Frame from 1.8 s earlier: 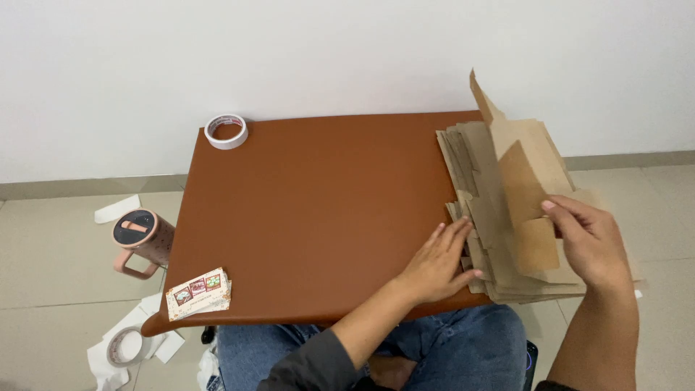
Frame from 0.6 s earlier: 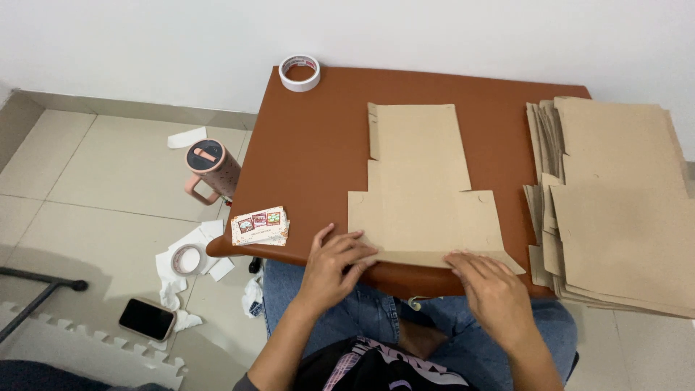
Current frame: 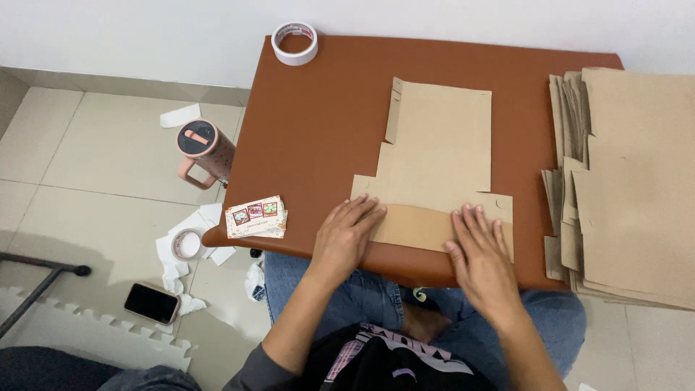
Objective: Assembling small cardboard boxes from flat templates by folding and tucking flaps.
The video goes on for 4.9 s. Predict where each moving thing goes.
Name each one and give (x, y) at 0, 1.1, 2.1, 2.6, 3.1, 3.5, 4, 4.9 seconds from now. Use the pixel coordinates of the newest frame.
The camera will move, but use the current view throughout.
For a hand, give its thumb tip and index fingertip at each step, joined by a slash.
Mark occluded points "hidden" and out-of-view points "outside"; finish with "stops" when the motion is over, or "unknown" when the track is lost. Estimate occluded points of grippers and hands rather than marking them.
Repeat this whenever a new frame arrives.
brown cardboard box template: (434, 172) (427, 210) (439, 192) (433, 196) (439, 189) (433, 213) (434, 202) (436, 185)
left hand: (371, 223)/(386, 212) (336, 271)/(367, 250) (376, 218)/(384, 198) (384, 196)/(378, 161) (385, 184)/(388, 170) (379, 212)/(388, 206) (381, 200)/(376, 202) (378, 189)/(372, 157)
right hand: (450, 243)/(454, 215) (498, 303)/(485, 278) (403, 234)/(412, 202) (482, 219)/(489, 193) (489, 210)/(497, 189) (491, 225)/(485, 219) (484, 219)/(489, 214) (379, 209)/(396, 175)

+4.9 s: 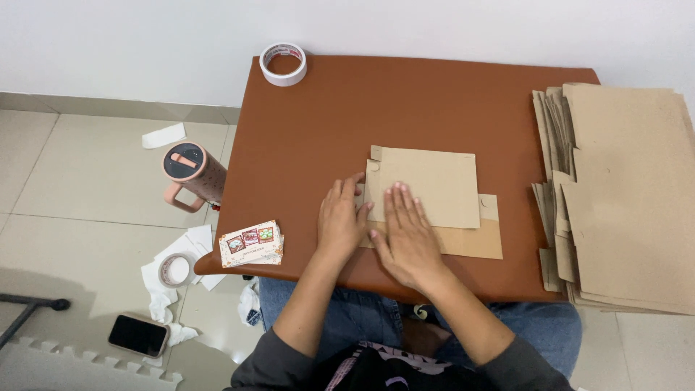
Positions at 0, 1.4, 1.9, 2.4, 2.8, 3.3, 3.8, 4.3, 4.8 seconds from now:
brown cardboard box template: (427, 202) (413, 204) (443, 209) (418, 208) (416, 190) (386, 179) stops
left hand: (370, 207)/(363, 177) (379, 163)/(375, 167) (371, 183)/(376, 138) (376, 181)/(377, 164) (359, 147)/(354, 148) (280, 153)/(276, 155) (363, 201)/(369, 173) (445, 267)/(443, 227) (444, 275)/(442, 224)
right hand: (372, 228)/(387, 193) (463, 195)/(446, 170) (392, 185)/(379, 164) (481, 208)/(478, 176) (417, 248)/(421, 216) (434, 243)/(430, 243) (471, 236)/(467, 227) (464, 244)/(462, 222) (472, 264)/(474, 237)

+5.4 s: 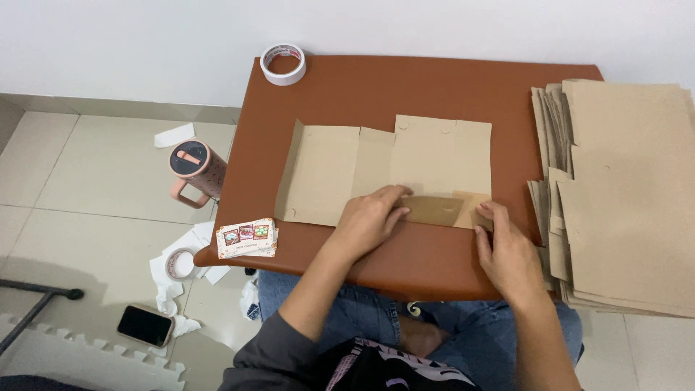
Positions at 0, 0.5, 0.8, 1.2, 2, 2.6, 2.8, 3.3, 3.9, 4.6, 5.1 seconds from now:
brown cardboard box template: (389, 174) (395, 166) (395, 169) (391, 175) (405, 178) (408, 178) (410, 180) (410, 174) (416, 189) (413, 184) (408, 186)
left hand: (404, 212)/(408, 194) (407, 203)/(400, 180) (393, 191)/(387, 179) (357, 210)/(358, 201) (331, 204)/(318, 179) (368, 201)/(329, 175) (350, 183)/(319, 163) (340, 165)/(309, 143) (389, 203)/(360, 168) (416, 241)/(405, 201) (412, 260)/(424, 240)
right hand: (480, 230)/(484, 208) (420, 251)/(428, 218) (393, 248)/(396, 213) (390, 245)/(386, 215) (376, 237)/(368, 208) (373, 237)/(368, 208) (373, 236)/(367, 206) (396, 244)/(396, 210) (391, 277)/(403, 237) (426, 287)/(437, 256) (435, 260)/(461, 225)

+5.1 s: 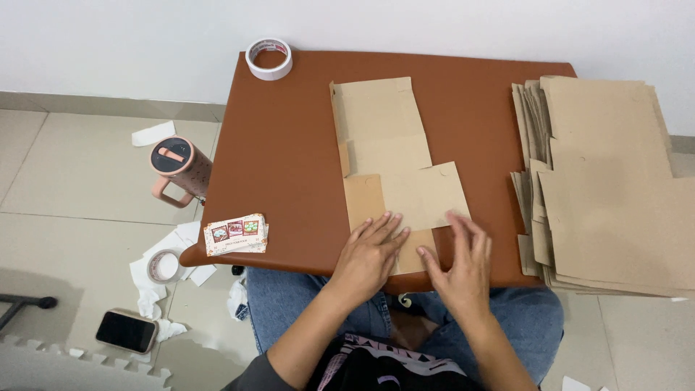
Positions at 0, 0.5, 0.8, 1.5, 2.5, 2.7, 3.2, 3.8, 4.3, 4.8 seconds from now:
brown cardboard box template: (393, 179) (382, 172) (382, 175) (384, 177) (383, 177) (382, 176) (385, 176) (382, 178) (371, 185) (370, 185)
left hand: (397, 251)/(409, 231) (398, 245)/(401, 194) (400, 247)/(402, 215) (403, 246)/(404, 216) (405, 246)/(407, 214) (405, 246)/(407, 213) (406, 239)/(405, 209) (359, 189)/(371, 161) (383, 225)/(383, 191) (407, 224)/(409, 226)
right hand: (420, 251)/(445, 216) (412, 242)/(407, 219) (408, 222)/(406, 198) (408, 192)/(407, 165) (406, 152)/(402, 128) (392, 135)/(398, 117) (387, 96)/(394, 87) (437, 260)/(436, 230) (495, 197)/(494, 180) (465, 236)/(472, 231)

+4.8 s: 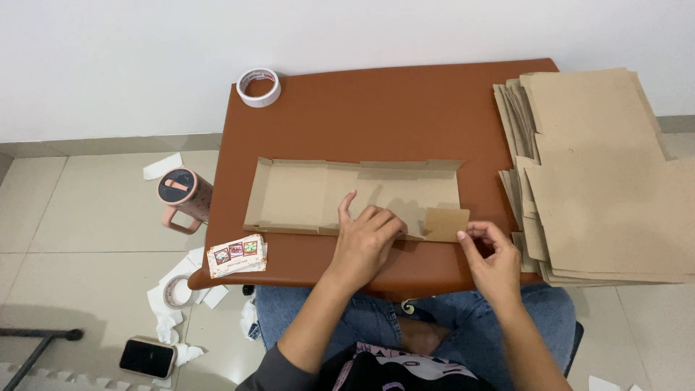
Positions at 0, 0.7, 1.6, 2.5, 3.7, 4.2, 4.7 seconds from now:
brown cardboard box template: (361, 195) (349, 193) (354, 183) (361, 179) (354, 179) (349, 180) (350, 182)
left hand: (398, 229)/(400, 231) (407, 233)/(410, 234) (400, 247)/(401, 247) (401, 246)/(400, 247) (409, 232)/(405, 236) stops
right hand: (459, 236)/(465, 231) (423, 224)/(420, 222) (424, 185)/(411, 162) (439, 155)/(456, 124) (427, 212)/(425, 208) (422, 217)/(423, 220) (422, 217)/(423, 222)

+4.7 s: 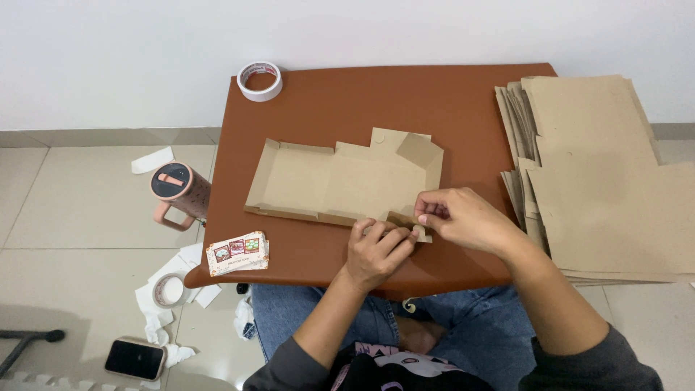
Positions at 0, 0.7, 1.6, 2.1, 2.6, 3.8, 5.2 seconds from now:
brown cardboard box template: (354, 184) (354, 183) (354, 185) (360, 186) (412, 183) (402, 178) (404, 182)
left hand: (415, 232)/(409, 241) (415, 228)/(411, 239) (411, 229)/(415, 220) (403, 235)/(406, 246) (338, 212)/(356, 197) (369, 234)/(365, 236) (374, 235)/(372, 236)
right hand: (426, 222)/(427, 227) (428, 220)/(426, 227) (427, 223)/(425, 225) (470, 191)/(445, 191) (446, 247)/(441, 251) (381, 258)/(385, 257) (378, 254)/(383, 253)

